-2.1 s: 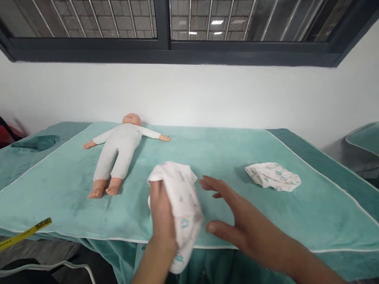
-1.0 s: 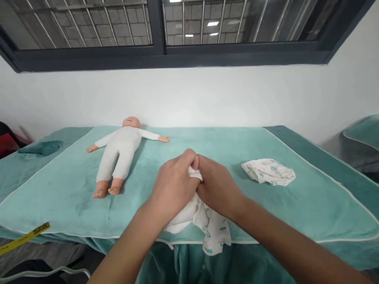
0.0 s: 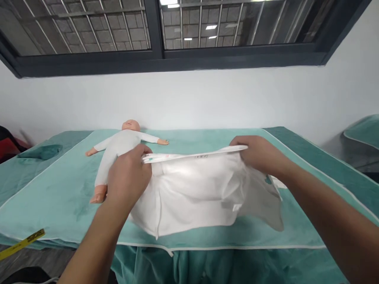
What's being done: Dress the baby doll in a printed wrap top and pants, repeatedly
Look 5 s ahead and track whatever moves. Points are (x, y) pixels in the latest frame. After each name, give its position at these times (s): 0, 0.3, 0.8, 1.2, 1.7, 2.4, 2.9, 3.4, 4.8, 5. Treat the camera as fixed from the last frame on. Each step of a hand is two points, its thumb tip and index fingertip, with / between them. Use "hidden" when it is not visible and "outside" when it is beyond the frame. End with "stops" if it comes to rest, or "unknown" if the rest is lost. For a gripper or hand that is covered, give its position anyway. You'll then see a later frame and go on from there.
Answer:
white printed baby wrap top: (198, 189) (195, 186) (189, 178) (191, 166) (190, 165) (190, 164) (189, 162) (191, 165) stops
left hand: (143, 165)/(151, 158) (157, 160)/(156, 159) (181, 164)/(180, 159) (177, 154)/(176, 145) (178, 156)/(181, 154) (170, 185)/(177, 176) (163, 185)/(170, 183) (164, 185)/(168, 187) (163, 183)/(167, 183) (163, 183)/(167, 183)
right hand: (242, 156)/(232, 157) (222, 154)/(217, 153) (194, 162)/(193, 157) (200, 152)/(200, 145) (197, 152)/(199, 144) (204, 179)/(200, 169) (215, 180)/(210, 182) (229, 167)/(227, 165) (242, 152)/(242, 147) (240, 149)/(239, 148)

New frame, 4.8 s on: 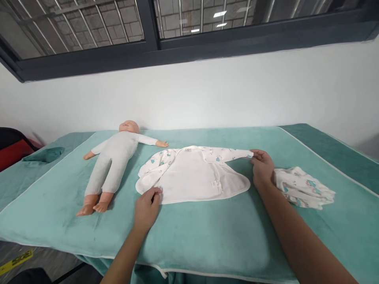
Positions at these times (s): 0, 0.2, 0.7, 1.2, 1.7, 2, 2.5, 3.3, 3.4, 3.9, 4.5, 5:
left hand: (156, 194)/(161, 194) (156, 195)/(161, 194) (156, 195)/(161, 194) (157, 195)/(161, 194) (154, 194)/(158, 192) (141, 173)/(138, 177) (129, 159)/(125, 154) (149, 160)/(149, 154) (147, 160)/(147, 154) (146, 160)/(147, 156) (163, 172)/(170, 163) (162, 155)/(164, 156)
right hand: (252, 159)/(252, 153) (249, 155)/(248, 154) (245, 157)/(245, 149) (215, 159)/(211, 153) (223, 156)/(228, 151) (227, 155)/(235, 151) (227, 155)/(232, 153) (227, 155)/(232, 152) (227, 155)/(231, 152) (204, 167)/(199, 163) (214, 156)/(215, 159) (216, 149)/(220, 154)

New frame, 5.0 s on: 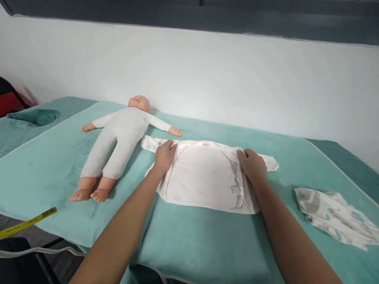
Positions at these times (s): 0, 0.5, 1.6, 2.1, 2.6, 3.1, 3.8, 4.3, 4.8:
white printed baby wrap top: (204, 175) (202, 174) (209, 184) (209, 187) (208, 193) (206, 176) (205, 174) (205, 177) (209, 179)
left hand: (175, 145)/(177, 147) (173, 151)/(182, 145) (168, 209)/(185, 198) (167, 203)/(175, 202) (165, 205)/(171, 208) (203, 160)/(201, 151) (200, 156)/(198, 147) (198, 171)/(194, 158) (195, 193)/(195, 176)
right hand: (239, 151)/(240, 156) (226, 159)/(220, 154) (232, 224)/(230, 198) (245, 214)/(237, 212) (241, 220)/(228, 211) (206, 161)/(210, 151) (209, 156)/(214, 148) (207, 169)/(213, 158) (205, 193)/(209, 176)

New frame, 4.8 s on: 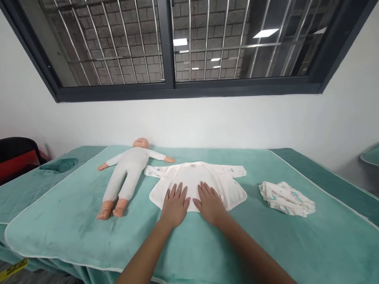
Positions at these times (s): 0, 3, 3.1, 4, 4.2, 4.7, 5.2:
baby doll: (131, 163) (198, 177) (198, 178) (200, 174) (202, 176) (200, 177) (198, 176)
left hand: (188, 200)/(187, 188) (183, 171)/(188, 170) unknown
right hand: (195, 199)/(198, 187) (192, 154)/(196, 149) (185, 157)/(187, 152) (168, 166)/(173, 167) (172, 167)/(177, 167) (213, 159)/(214, 166) (209, 168)/(215, 166)

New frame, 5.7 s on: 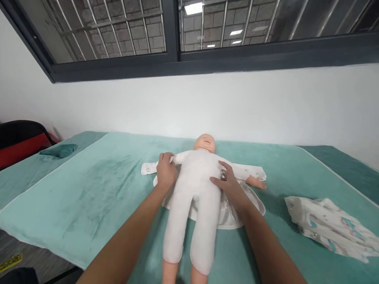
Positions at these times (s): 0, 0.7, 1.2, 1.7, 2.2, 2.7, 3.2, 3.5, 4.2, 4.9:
white printed baby wrap top: (207, 192) (201, 191) (197, 188) (196, 189) (196, 189) (199, 190) (214, 195) (211, 194) (216, 190) (198, 184)
baby doll: (199, 178) (196, 179) (200, 178) (199, 180) (198, 181) (197, 181) (191, 180) (185, 180) (184, 182) (191, 185)
left hand: (171, 164)/(175, 157) (171, 188)/(170, 195) (195, 216)/(208, 209) (171, 210)/(173, 210) (176, 179)/(179, 180) (201, 153)/(203, 158) (226, 165)/(228, 159) (210, 158)/(217, 157) (216, 172)/(218, 162) (187, 152)/(190, 152)
right hand: (211, 177)/(219, 163) (212, 176)/(213, 163) (213, 176)/(213, 163) (213, 176)/(214, 163) (213, 176)/(213, 164) (213, 176)/(213, 164) (215, 180)/(210, 170) (232, 171)/(232, 170) (250, 164)/(240, 161) (234, 184)/(216, 172)

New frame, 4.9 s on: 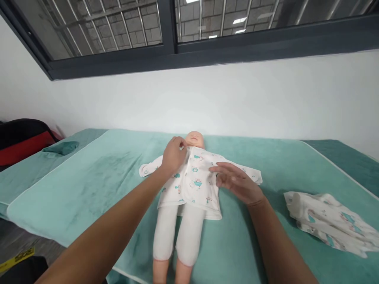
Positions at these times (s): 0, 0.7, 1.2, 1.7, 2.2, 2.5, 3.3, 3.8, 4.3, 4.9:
white printed baby wrap top: (193, 180) (186, 177) (186, 176) (178, 180) (162, 177) (163, 175) (147, 190) stops
baby doll: (188, 180) (188, 180) (188, 180) (188, 180) (185, 174) (184, 171) (179, 181) stops
white printed baby pants: (330, 221) (330, 221) (330, 221) (330, 221) (330, 221) (330, 221) outside (203, 214) (173, 222) (162, 227)
left hand: (183, 148)/(186, 148) (148, 174)/(149, 165) (139, 164)/(142, 159) (143, 172)/(148, 165) (166, 172)/(168, 162) (168, 172)/(168, 161) (165, 187)/(170, 177) (178, 218)/(178, 190) (157, 205)/(169, 181) (124, 187)/(149, 167)
right hand: (229, 180)/(212, 168) (226, 177)/(225, 181) (209, 176)/(213, 163) (209, 179)/(211, 180) (205, 177)/(203, 166) (204, 172)/(205, 160) (323, 221)/(313, 216) (214, 193)/(216, 178) (175, 207)/(162, 184) (163, 213)/(168, 208)

